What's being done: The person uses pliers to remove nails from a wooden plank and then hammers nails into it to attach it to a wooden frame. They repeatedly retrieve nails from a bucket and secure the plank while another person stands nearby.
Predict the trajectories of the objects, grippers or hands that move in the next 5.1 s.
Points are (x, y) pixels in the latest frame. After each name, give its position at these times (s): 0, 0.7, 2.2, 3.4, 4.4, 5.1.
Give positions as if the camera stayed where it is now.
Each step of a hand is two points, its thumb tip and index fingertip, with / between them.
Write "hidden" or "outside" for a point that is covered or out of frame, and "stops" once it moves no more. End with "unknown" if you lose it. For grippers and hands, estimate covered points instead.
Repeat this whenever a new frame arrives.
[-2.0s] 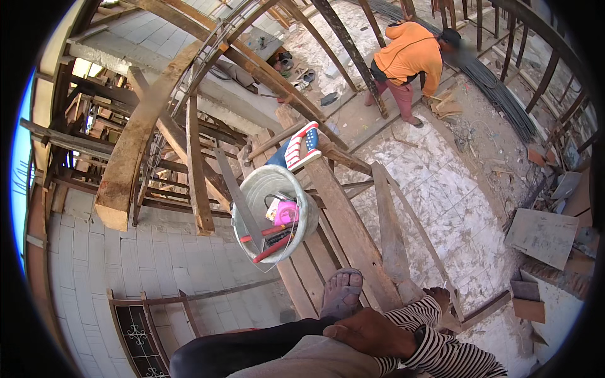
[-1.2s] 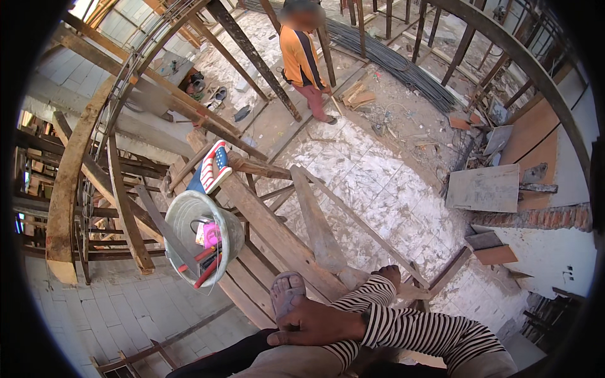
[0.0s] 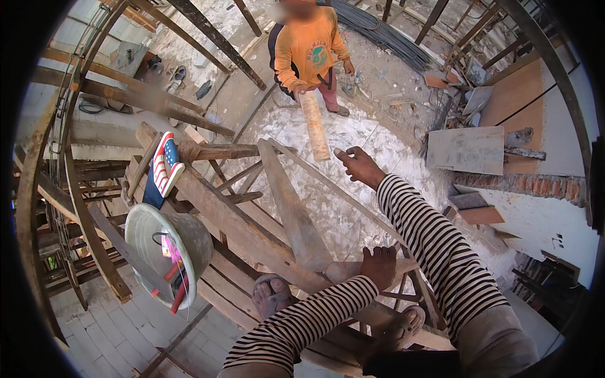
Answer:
short wooden plank: (315, 126) (395, 162) (319, 268) (319, 269) (317, 257) (321, 268)
pink tape measure: (172, 248) (172, 248) (172, 248) (178, 248) (145, 272) (145, 272)
left hand: (392, 274)/(389, 249) (382, 300)/(389, 267) (329, 306)/(326, 281) (189, 248)/(177, 233) (194, 226)/(194, 213) (177, 225)/(179, 219)
right hand: (336, 153)/(349, 157) (432, 191)/(427, 205) (380, 306)/(384, 277) (383, 304)/(386, 282) (381, 294)/(383, 279) (379, 301)/(383, 283)

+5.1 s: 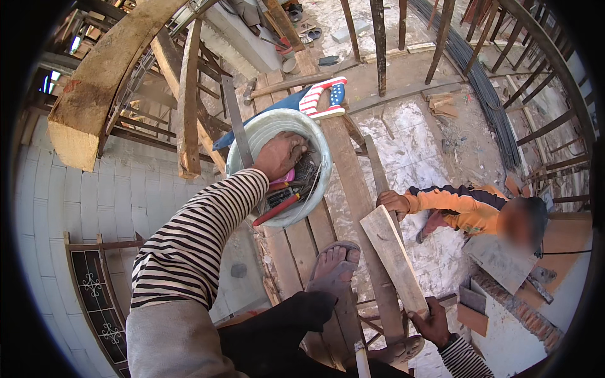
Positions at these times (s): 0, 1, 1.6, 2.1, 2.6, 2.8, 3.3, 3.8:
short wooden plank: (396, 263) (393, 256) (394, 258) (396, 248) (383, 263) (388, 264) (392, 246) (404, 220)
left hand: (303, 151)/(304, 148) (304, 166)/(309, 160) (306, 169)/(310, 158) (307, 173)/(311, 159) (302, 161)/(299, 152) (300, 150)/(299, 148) (313, 165)/(309, 154) (407, 247)/(398, 202)
right hand: (409, 315)/(418, 304) (407, 313)/(416, 296) (408, 311)/(417, 300) (407, 322)/(419, 305) (419, 307)/(432, 301) (421, 307)/(435, 300) (412, 315)/(425, 301) (407, 285)/(428, 261)

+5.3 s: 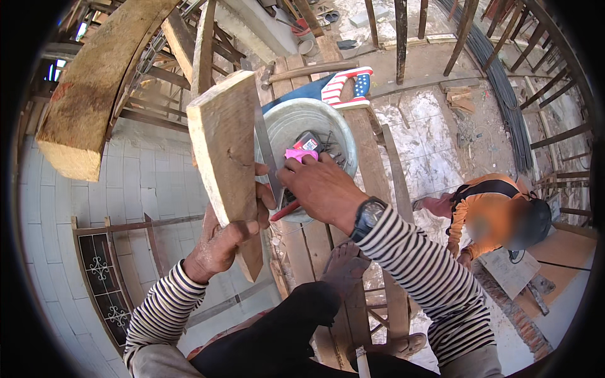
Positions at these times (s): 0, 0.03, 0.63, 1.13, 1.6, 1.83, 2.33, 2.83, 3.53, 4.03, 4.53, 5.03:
short wooden plank: (233, 170) (224, 171) (236, 172) (181, 166) (186, 169) (228, 162) (252, 162) (265, 164) (385, 181) (392, 199) (443, 213) (444, 236)
red-handled pliers: (286, 208) (286, 208) (283, 200) (281, 191) (312, 144) (353, 159) (383, 171) (436, 232) (442, 220) (451, 236) (488, 289) (476, 325)
metal try square: (266, 151) (266, 151) (239, 84) (206, 175) (220, 171) (266, 126) stops
left hand: (257, 225)/(262, 167) (246, 221)/(253, 167) (242, 154)/(263, 153) (181, 152)/(210, 150) (179, 141)/(208, 148) (238, 126)/(250, 141) (272, 132)/(285, 143) (279, 165)/(293, 149) (426, 229)/(425, 202) (420, 216)/(426, 191) (452, 261)/(463, 198) (431, 293)/(436, 260)
right hand: (300, 191)/(291, 177) (297, 193)/(288, 179) (295, 192)/(289, 186) (300, 190)/(299, 181) (330, 136)/(336, 129) (383, 131)/(376, 129) (442, 154)/(428, 155) (494, 193)/(486, 201) (443, 236)/(460, 222) (441, 261)/(432, 240) (460, 329)/(462, 300) (462, 359)/(458, 318)

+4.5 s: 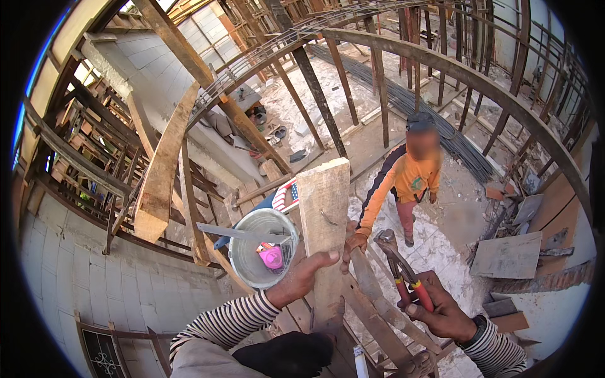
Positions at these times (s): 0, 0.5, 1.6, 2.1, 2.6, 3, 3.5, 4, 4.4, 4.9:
short wooden plank: (326, 236) (338, 249) (352, 268) (360, 267) (344, 271) (350, 264) (344, 249) (353, 258) (350, 259) (346, 254)
red-handled pliers: (402, 269) (392, 292) (398, 311) (387, 307) (361, 308) (348, 301) (382, 283) (398, 292) (383, 294) (363, 280)
left hand: (336, 255)/(348, 227) (343, 282)/(350, 269) (331, 304)/(347, 281) (337, 300)/(348, 300) (329, 297)/(337, 303) (336, 289)/(346, 293) (325, 271)/(336, 280) (337, 282)/(340, 285) (339, 282)/(344, 289) (340, 265)/(354, 277)
right hand: (408, 310)/(403, 292) (412, 324)/(396, 301) (423, 327)/(401, 349) (380, 342)/(392, 356) (351, 332)/(355, 340) (319, 327)/(320, 328) (396, 308)/(379, 314) (406, 308)/(401, 332) (382, 315)/(386, 338) (358, 301)/(347, 310)

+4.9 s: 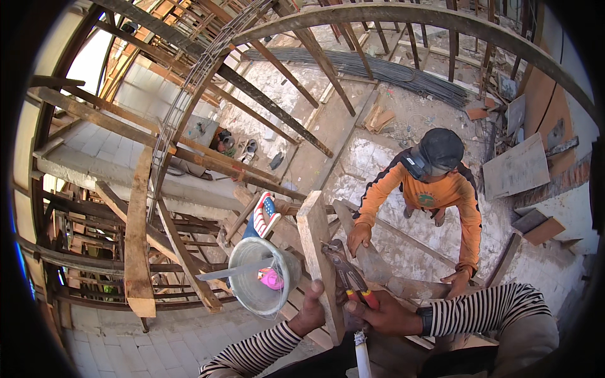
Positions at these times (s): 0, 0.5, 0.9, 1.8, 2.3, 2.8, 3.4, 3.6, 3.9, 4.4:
short wooden plank: (320, 260) (323, 259) (333, 262) (329, 258) (339, 261) (357, 259) (365, 272) (356, 273) (355, 268) (341, 260)
red-handled pliers: (351, 279) (375, 283) (381, 290) (361, 283) (396, 283) (397, 297) (401, 310) (390, 309) (382, 304) (367, 285)
left hand: (314, 277)/(342, 277) (311, 290)/(334, 283) (322, 294)/(339, 289) (321, 283)/(350, 274) (331, 291)/(342, 291) (341, 303)/(358, 274) (344, 311)/(368, 288) (343, 309)/(359, 300) (344, 305)/(365, 287) (332, 287)/(360, 272)
right hand: (350, 303)/(347, 313) (396, 305)/(389, 319) (392, 312)/(403, 332) (359, 313)/(361, 325) (408, 302)/(411, 308) (410, 318)/(422, 331) (392, 342)/(403, 349) (380, 344)/(391, 350) (365, 338)/(381, 344) (347, 323)/(358, 329)

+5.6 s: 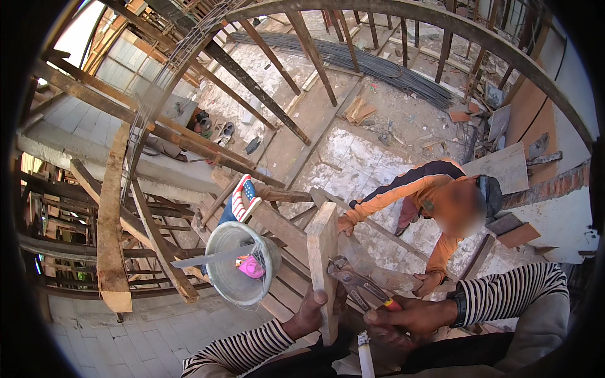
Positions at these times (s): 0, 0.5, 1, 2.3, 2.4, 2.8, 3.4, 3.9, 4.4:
short wooden plank: (323, 265) (330, 261) (371, 239) (321, 262) (319, 262) (326, 267) (327, 264) (326, 262) (337, 262)
red-handled pliers: (365, 287) (356, 299) (403, 283) (387, 288) (387, 283) (377, 270) (376, 275) (372, 273) (395, 286)
left hand: (320, 294)/(341, 289) (323, 299)/(351, 280) (367, 288)/(350, 238) (304, 250)/(341, 244) (301, 255)/(340, 247) (306, 263)/(345, 260) (321, 268)/(346, 263) (318, 267)/(347, 260) (325, 289)/(332, 261)
right hand: (365, 315)/(388, 334) (343, 326)/(349, 338) (400, 314)/(409, 322) (395, 316)/(381, 297) (393, 314)/(381, 291) (385, 296)/(371, 254) (379, 300)/(376, 285) (372, 295)/(377, 289) (404, 307)/(415, 306)

